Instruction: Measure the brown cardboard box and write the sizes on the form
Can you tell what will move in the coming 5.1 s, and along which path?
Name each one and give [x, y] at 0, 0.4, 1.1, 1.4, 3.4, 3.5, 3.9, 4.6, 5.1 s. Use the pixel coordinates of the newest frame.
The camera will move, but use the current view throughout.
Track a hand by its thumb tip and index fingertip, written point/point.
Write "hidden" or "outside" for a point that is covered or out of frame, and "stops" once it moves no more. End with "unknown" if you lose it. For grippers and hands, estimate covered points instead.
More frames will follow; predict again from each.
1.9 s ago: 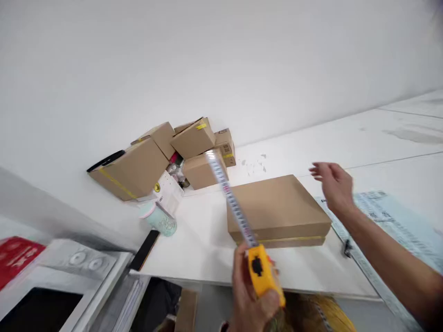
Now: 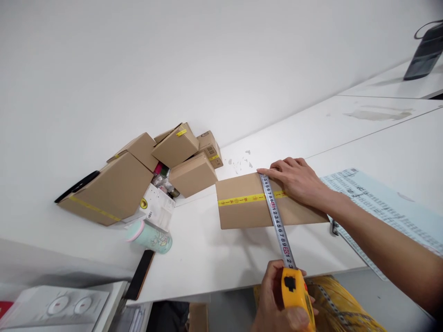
plain brown cardboard box with yellow tape: [267, 201] [267, 202] [271, 188] stops
yellow tape measure: [296, 297] [297, 300] [283, 309] [295, 309] [222, 233] stops
light blue printed form: [388, 214] [388, 214] [388, 214] [388, 214] [391, 222] [386, 226] [369, 239] [276, 254] [275, 248]
black and clear pen: [333, 226] [333, 226] [333, 226] [333, 226] [372, 226] [365, 231] [343, 244] [335, 193] [298, 175]
left hand: [312, 331]/[294, 273] outside/[295, 275] outside/[275, 277] outside/[283, 268] [221, 240]/[209, 233] [288, 274]/[283, 250] unknown
right hand: [277, 175]/[257, 172] [279, 174]/[259, 172] [309, 224]/[299, 206] unknown

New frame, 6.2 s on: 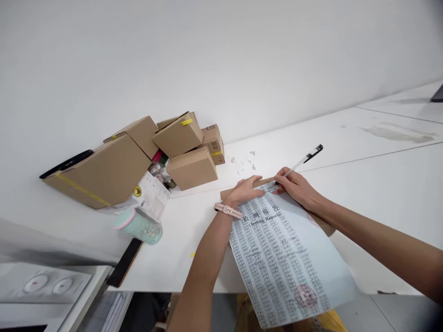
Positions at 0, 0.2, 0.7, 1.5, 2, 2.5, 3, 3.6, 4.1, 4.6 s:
black and clear pen: [299, 165] [292, 171] [289, 168] [287, 170] [288, 170] [288, 170] [287, 170] [289, 170] stops
right hand: [270, 177]/[278, 182] [267, 182]/[273, 184] [271, 186]/[283, 189] [271, 187]/[281, 189] [273, 187]/[282, 188] [273, 186]/[282, 188] stops

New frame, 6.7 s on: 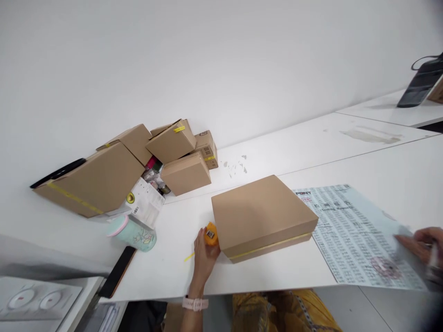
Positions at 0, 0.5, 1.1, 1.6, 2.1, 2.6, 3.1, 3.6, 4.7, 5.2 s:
yellow tape measure: [210, 234] [212, 235] [246, 287] [226, 253] [183, 230] [192, 220] [192, 208] [187, 215] [188, 214] [248, 309]
left hand: [217, 244]/[205, 229] [218, 241]/[208, 226] [239, 318]/[231, 249] [220, 259]/[219, 231] [177, 225]/[184, 224] [187, 217]/[194, 214] [188, 201]/[195, 205] [183, 208]/[191, 210] [183, 209]/[192, 211] [244, 324]/[253, 279]

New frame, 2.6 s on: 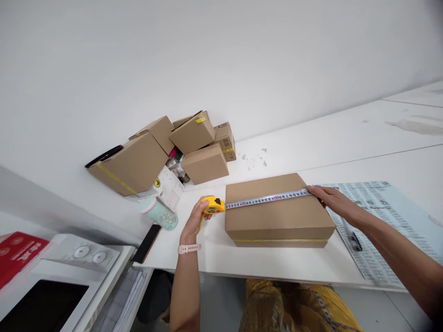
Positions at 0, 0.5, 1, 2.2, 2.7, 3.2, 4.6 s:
yellow tape measure: [213, 205] [213, 194] [208, 200] [210, 199] [271, 283] [279, 248] [216, 229]
left hand: [209, 201]/[215, 199] [210, 187]/[216, 191] [205, 193]/[211, 196] [206, 194]/[213, 197] [268, 293]/[275, 260] [271, 237]/[285, 237] [214, 234]/[214, 214]

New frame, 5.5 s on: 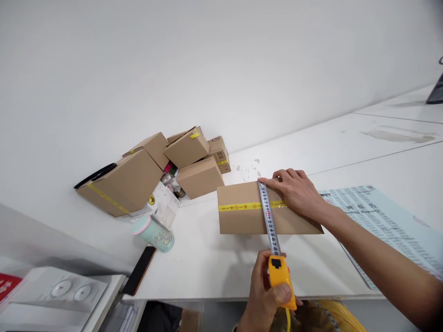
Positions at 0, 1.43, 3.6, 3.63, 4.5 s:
plain brown cardboard box with yellow tape: [267, 207] [281, 216] stops
yellow tape measure: [280, 279] [296, 322] [220, 242] stops
light blue printed form: [381, 232] [381, 232] [327, 216] [315, 206] [308, 240]
black and clear pen: hidden hidden [323, 213] [307, 212] [330, 187]
left hand: [293, 290]/[284, 257] outside/[287, 287] [250, 237]/[245, 222] [251, 237]/[245, 222] [277, 239]/[263, 213]
right hand: [280, 185]/[259, 181] [352, 219]/[333, 201] [309, 231]/[291, 216] [309, 231]/[291, 216] [322, 184]/[313, 185]

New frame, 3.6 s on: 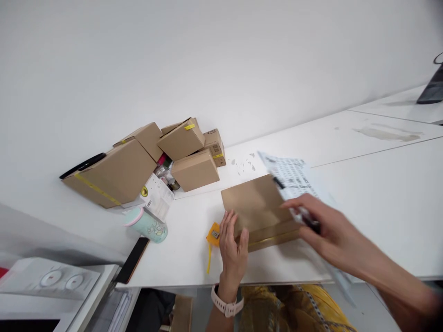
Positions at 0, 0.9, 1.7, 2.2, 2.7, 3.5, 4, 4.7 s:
light blue printed form: [305, 198] [295, 230] [287, 239] stops
black and clear pen: [296, 204] [319, 180] [315, 168] [312, 160] [305, 170] [292, 161] stops
left hand: [242, 228]/[238, 214] [267, 230]/[255, 205] [263, 227]/[247, 203] [270, 183]/[264, 170] [273, 188]/[269, 179] stops
right hand: [298, 222]/[282, 208] [312, 177]/[305, 178] unknown

